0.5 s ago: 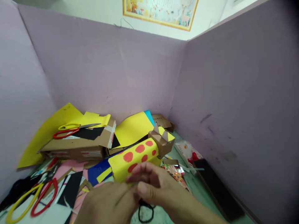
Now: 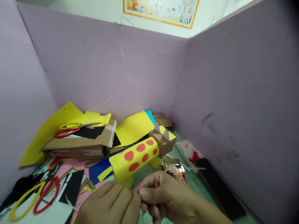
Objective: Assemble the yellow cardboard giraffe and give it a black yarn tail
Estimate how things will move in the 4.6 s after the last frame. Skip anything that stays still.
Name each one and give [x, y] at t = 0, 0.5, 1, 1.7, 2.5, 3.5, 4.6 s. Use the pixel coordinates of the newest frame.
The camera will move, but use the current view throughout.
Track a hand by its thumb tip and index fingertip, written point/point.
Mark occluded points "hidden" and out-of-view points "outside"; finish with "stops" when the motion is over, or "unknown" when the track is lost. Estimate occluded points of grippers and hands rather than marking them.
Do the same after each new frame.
black yarn bundle: [145, 195] [145, 184] [144, 175] [148, 195] [132, 174] [102, 170] [104, 206]
right hand: [137, 192]/[137, 202] [143, 199]/[135, 201] [136, 179]/[141, 185] [135, 195]/[133, 201] [122, 174]/[120, 182] [100, 172]/[112, 178] [114, 189]/[98, 187]

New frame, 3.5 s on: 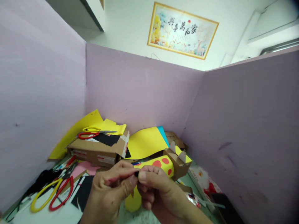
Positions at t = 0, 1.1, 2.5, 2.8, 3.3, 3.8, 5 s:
black yarn bundle: [136, 175] [136, 210] [148, 167] [143, 174] [138, 175] [138, 165] [144, 165]
left hand: [139, 178]/[143, 173] [146, 189]/[142, 196] [140, 175]/[139, 168] [142, 176]/[139, 168] [149, 186]/[141, 166] [133, 159]/[131, 159] [136, 171]/[136, 175]
right hand: [138, 176]/[142, 185] [146, 196]/[136, 188] [147, 170]/[147, 171] [147, 164]/[146, 171] [143, 166]/[143, 174] [144, 166]/[146, 173] [150, 166]/[151, 174]

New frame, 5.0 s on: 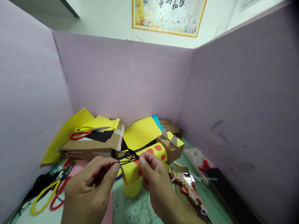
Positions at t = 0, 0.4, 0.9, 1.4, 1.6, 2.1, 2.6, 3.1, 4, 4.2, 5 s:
black yarn bundle: [130, 156] [127, 177] [133, 202] [130, 197] [128, 191] [124, 196] [127, 195] [127, 190] [127, 185] [127, 185] [126, 193]
left hand: [120, 164]/[121, 168] [110, 162]/[112, 157] [135, 190]/[128, 199] [132, 185]/[128, 188] [131, 178]/[127, 183] [128, 179]/[123, 189] [129, 181]/[127, 189] [130, 178]/[128, 188] [129, 176]/[128, 187] [128, 177]/[128, 183] [132, 176]/[129, 181]
right hand: [137, 156]/[140, 164] [132, 171]/[138, 174] [139, 187]/[134, 189] [128, 183]/[131, 186] [136, 178]/[132, 177] [133, 186]/[133, 192] [132, 183]/[133, 187] [131, 181]/[131, 190] [123, 185]/[131, 179] [121, 188]/[133, 179] [129, 183]/[126, 173]

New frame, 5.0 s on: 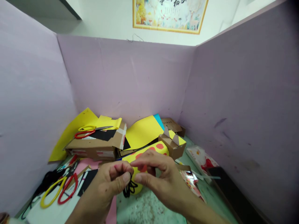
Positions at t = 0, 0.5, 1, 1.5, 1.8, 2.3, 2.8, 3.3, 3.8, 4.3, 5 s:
black yarn bundle: [129, 187] [123, 197] [125, 179] [122, 169] [123, 168] [124, 165] [126, 162] [127, 159] [126, 159] [127, 161] hidden
left hand: [134, 172]/[131, 177] [130, 180]/[123, 189] [131, 164]/[131, 172] [131, 167]/[133, 156] [130, 166]/[130, 167] [131, 170]/[130, 170] [123, 169]/[136, 156] [119, 160]/[128, 160] [123, 158]/[128, 161] [119, 161]/[129, 162] [120, 165]/[132, 162]
right hand: [131, 179]/[128, 169] [132, 175]/[128, 182] [136, 172]/[135, 175] [134, 170]/[132, 171] [136, 167]/[133, 167] [136, 167]/[126, 170] [131, 160]/[131, 163] [132, 158]/[130, 160] [137, 158]/[131, 158] [128, 174]/[128, 161] [128, 174]/[129, 161]

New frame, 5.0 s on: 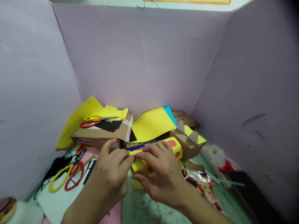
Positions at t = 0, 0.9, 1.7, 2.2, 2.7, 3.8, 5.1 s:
black yarn bundle: hidden [132, 160] [127, 163] [126, 161] [132, 161] [124, 164] [132, 160]
left hand: [124, 163]/[138, 160] [129, 161]/[136, 160] [124, 154]/[133, 159] [123, 160]/[132, 158] [126, 163]/[133, 164] [124, 175]/[133, 166] [133, 152]/[122, 141]
right hand: [134, 174]/[135, 159] [134, 173]/[136, 162] [135, 174]/[133, 163] [134, 173]/[132, 159] [135, 170]/[136, 162] [136, 170]/[132, 164] [148, 161]/[144, 164]

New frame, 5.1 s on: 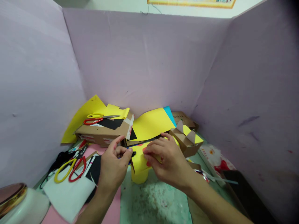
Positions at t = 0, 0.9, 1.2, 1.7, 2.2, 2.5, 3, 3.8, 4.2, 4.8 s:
black yarn bundle: [132, 154] [128, 154] [128, 154] [128, 154] [128, 154] [128, 154] [129, 155] [133, 149] [134, 147] [135, 147]
left hand: [133, 147]/[124, 137] [103, 139]/[104, 135] [107, 150]/[108, 148] [112, 154]/[104, 170] [111, 143]/[110, 153] [116, 142]/[117, 145] [130, 145]/[129, 144] [126, 148]/[132, 146] [135, 162]/[137, 152] [133, 163]/[136, 154]
right hand: [147, 155]/[144, 158] [158, 149]/[152, 147] [158, 150]/[152, 147] [159, 148]/[155, 147] [156, 151]/[149, 146] [156, 152]/[150, 148] [149, 157]/[143, 153] [134, 153]/[128, 158] [130, 151]/[130, 152] [132, 150]/[134, 151]

